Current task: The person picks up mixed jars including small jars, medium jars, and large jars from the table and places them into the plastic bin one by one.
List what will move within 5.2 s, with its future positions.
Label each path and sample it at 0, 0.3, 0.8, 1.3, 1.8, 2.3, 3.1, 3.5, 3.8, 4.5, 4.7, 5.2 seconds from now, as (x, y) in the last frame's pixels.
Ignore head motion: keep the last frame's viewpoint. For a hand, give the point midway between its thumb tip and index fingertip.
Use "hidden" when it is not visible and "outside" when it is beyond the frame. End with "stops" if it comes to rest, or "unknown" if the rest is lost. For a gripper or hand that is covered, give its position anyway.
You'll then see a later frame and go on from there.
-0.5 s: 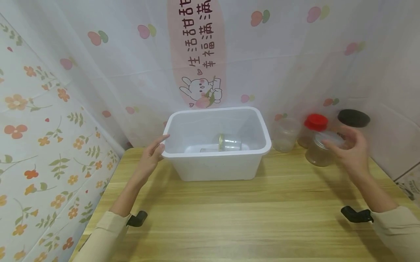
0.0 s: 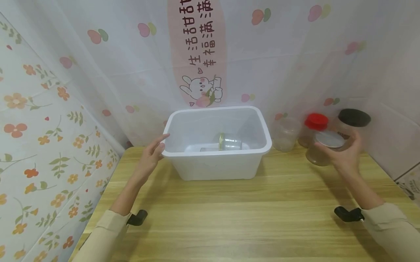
clear jar with silver lid: (324, 148) (323, 149) (323, 149) (324, 149) (323, 151) (318, 153) (308, 150) (303, 148) (299, 148) (293, 141) (293, 139) (292, 132)
right hand: (334, 135) (333, 138) (333, 140) (333, 139) (332, 141) (326, 143) (318, 140) (311, 138) (308, 137) (302, 131) (301, 129) (300, 121)

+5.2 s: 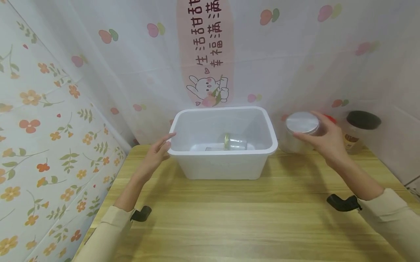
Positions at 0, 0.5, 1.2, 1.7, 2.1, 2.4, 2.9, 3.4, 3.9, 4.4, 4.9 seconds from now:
clear jar with silver lid: (299, 133) (299, 125) (294, 121) (290, 117) (288, 112) (286, 109) (282, 108) (274, 108) (263, 109) (255, 111) (248, 116)
right hand: (307, 122) (304, 114) (298, 108) (293, 105) (292, 100) (291, 96) (287, 95) (276, 95) (264, 97) (254, 100) (246, 107)

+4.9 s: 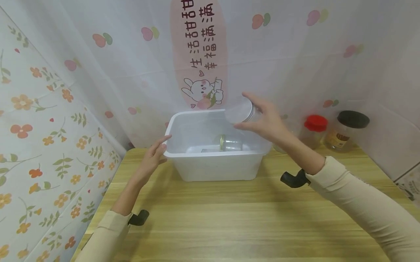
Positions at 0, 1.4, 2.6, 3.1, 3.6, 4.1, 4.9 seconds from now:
clear jar with silver lid: (243, 117) (196, 148) stops
right hand: (240, 108) (272, 118) (297, 132) (300, 136) (302, 139) stops

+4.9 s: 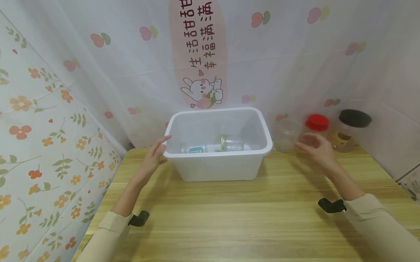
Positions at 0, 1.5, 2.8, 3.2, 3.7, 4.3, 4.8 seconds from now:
right hand: (303, 140) (296, 128) (297, 128) (299, 128) (301, 131) stops

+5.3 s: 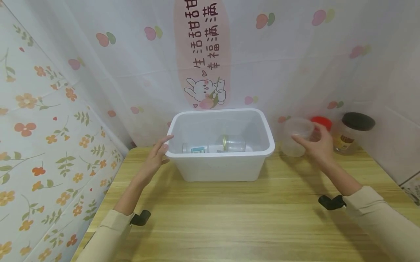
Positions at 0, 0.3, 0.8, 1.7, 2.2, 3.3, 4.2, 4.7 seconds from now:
translucent plastic jar with clear lid: (296, 137) (296, 133) (295, 127) (293, 119) (289, 116) (282, 111) (275, 107) (271, 104)
right hand: (306, 129) (307, 125) (306, 118) (300, 110) (297, 108) (288, 103) (280, 96) (273, 93)

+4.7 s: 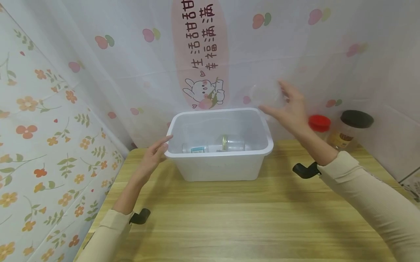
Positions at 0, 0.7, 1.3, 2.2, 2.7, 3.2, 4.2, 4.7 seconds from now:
translucent plastic jar with clear lid: (266, 103) (253, 107) (246, 113) (222, 142) stops
right hand: (271, 92) (256, 95) (245, 101) (246, 111) (267, 115) (285, 124) (287, 143) (289, 145)

